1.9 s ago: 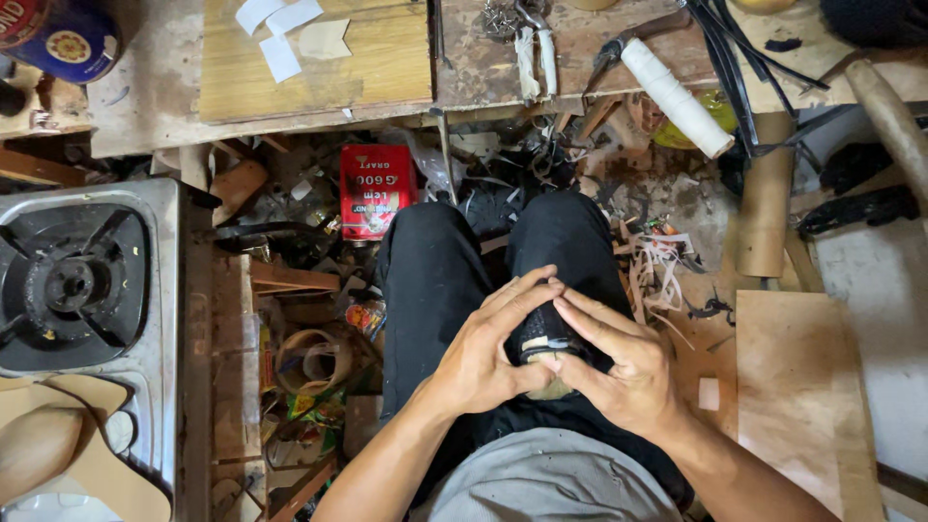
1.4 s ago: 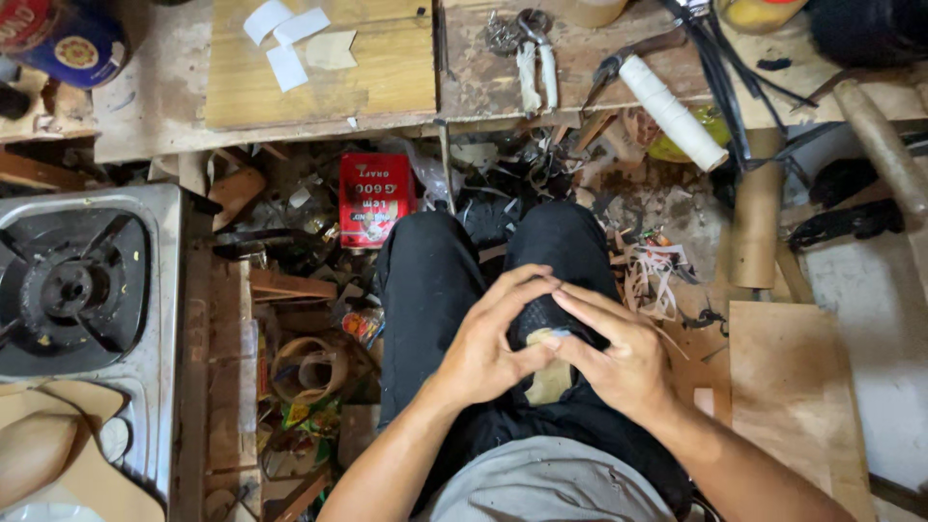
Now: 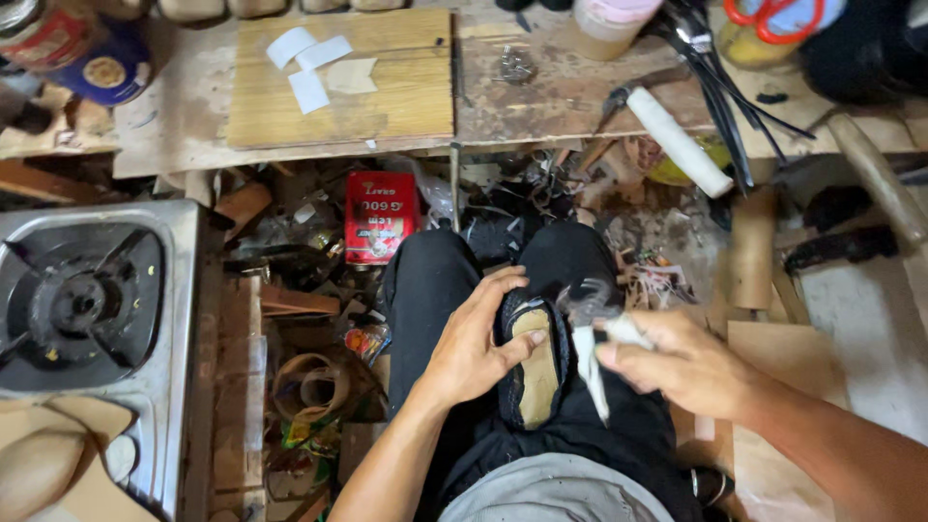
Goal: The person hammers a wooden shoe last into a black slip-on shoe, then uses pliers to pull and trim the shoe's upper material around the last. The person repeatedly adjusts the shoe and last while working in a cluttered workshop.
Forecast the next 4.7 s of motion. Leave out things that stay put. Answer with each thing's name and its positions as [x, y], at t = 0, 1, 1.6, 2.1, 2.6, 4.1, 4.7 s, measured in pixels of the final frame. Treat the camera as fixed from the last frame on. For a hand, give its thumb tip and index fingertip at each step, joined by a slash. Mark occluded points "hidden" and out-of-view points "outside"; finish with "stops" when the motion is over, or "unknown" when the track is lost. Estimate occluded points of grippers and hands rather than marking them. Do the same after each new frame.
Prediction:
black slip-on shoe on a wooden last: [532, 358] [557, 362] [541, 361] [549, 359] [566, 346] [547, 362] [542, 357]
metal pliers with white-wrapped handles: [597, 331] [602, 349] [567, 348] [599, 357] [615, 355] [593, 349] [579, 330]
left hand: [537, 338]/[523, 280] [563, 346]/[552, 291] [540, 338]/[532, 287] [546, 340]/[543, 287] [564, 352]/[564, 291] [540, 335]/[542, 290] [541, 327]/[540, 285]
right hand: [607, 351]/[599, 343] [583, 364]/[583, 353] [553, 353]/[556, 343] [599, 375]/[584, 367] [609, 369]/[605, 373] [595, 370]/[588, 368] [571, 347]/[562, 341]

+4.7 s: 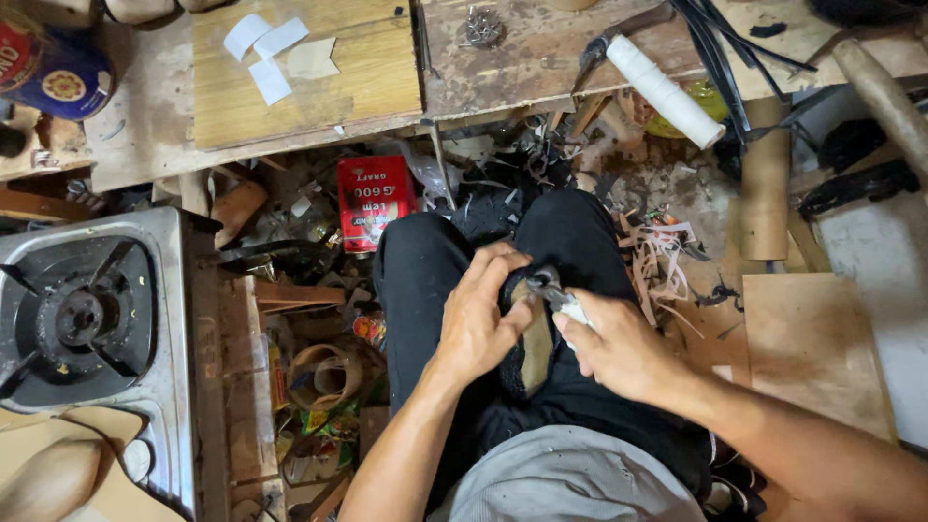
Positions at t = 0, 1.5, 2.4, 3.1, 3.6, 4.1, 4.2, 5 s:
black slip-on shoe on a wooden last: [531, 334] [518, 329] [522, 338] [525, 341] [513, 343] [518, 341] [517, 341] [480, 341]
metal pliers with white-wrapped handles: [564, 303] [524, 39] [562, 301] [556, 314] [546, 330] [535, 312] [535, 311] [614, 314]
left hand: [528, 303]/[523, 260] [512, 289]/[501, 251] [516, 309]/[509, 259] [520, 316]/[515, 267] [503, 283]/[503, 281] [505, 303]/[505, 266] [510, 322]/[504, 264] [483, 354]/[452, 269]
right hand: [563, 321]/[555, 314] [541, 44]/outside [559, 313]/[565, 321] [556, 332]/[564, 331] [546, 345]/[554, 353] [534, 323]/[549, 325] [534, 318]/[549, 320] [587, 338]/[581, 323]

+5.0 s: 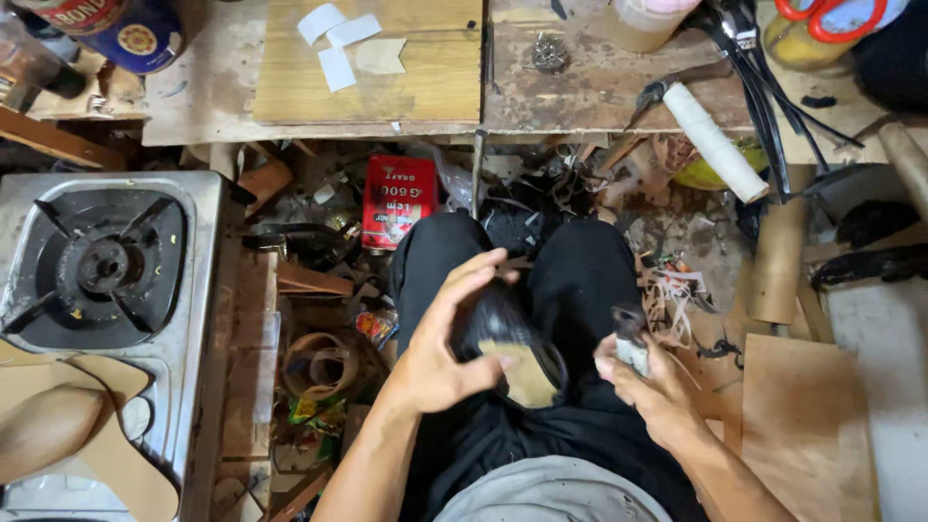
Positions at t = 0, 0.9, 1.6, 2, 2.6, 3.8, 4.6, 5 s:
black slip-on shoe on a wooden last: [510, 352] [537, 381] [537, 355] [531, 365] [575, 439] [538, 401] [509, 266] [519, 267]
metal pliers with white-wrapped handles: [631, 348] [634, 369] [602, 431] [581, 418] [564, 358] [572, 400] [565, 345] [531, 330]
left hand: [509, 365]/[496, 277] [502, 382]/[499, 342] [471, 302]/[472, 265] [511, 364]/[495, 293] [533, 456]/[548, 409] [502, 374]/[524, 345] [478, 299]/[478, 256] [488, 309]/[492, 272]
right hand: [601, 368]/[595, 352] [589, 405]/[605, 353] [598, 366]/[555, 403] [576, 373]/[557, 401] [564, 366]/[533, 396] [557, 380]/[543, 394] [558, 364]/[546, 353] [533, 346]/[515, 331]

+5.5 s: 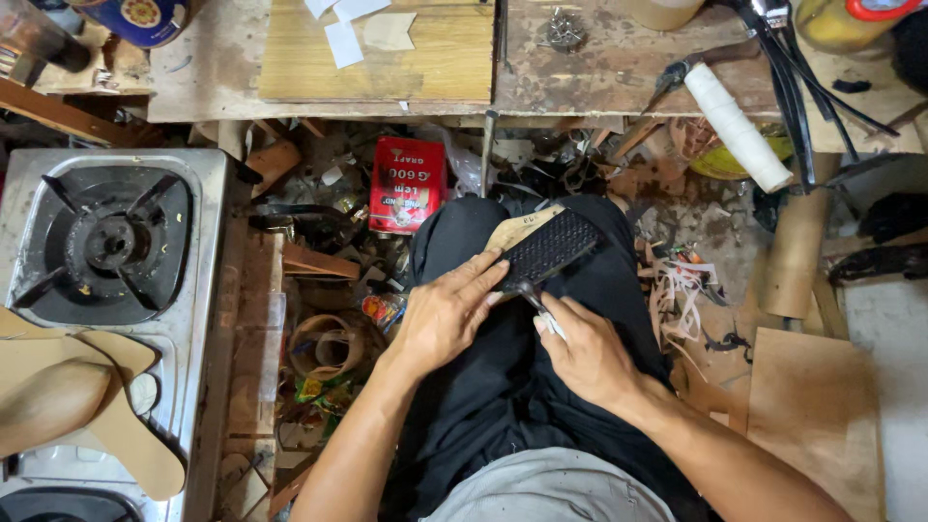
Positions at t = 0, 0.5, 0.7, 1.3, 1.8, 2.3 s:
metal pliers with white-wrapped handles: [544, 315] [535, 298] [546, 299] [556, 291] [583, 298] [603, 274]
left hand: [495, 301]/[503, 267] [515, 273]/[527, 242] [512, 280]/[531, 247] [522, 275]/[539, 240] [543, 266]/[554, 224] [524, 265]/[552, 223]
right hand: [545, 325]/[539, 295] [552, 320]/[552, 295] [556, 317]/[550, 296] [572, 305]/[569, 277] [580, 303]/[570, 299] [598, 281]/[594, 251]

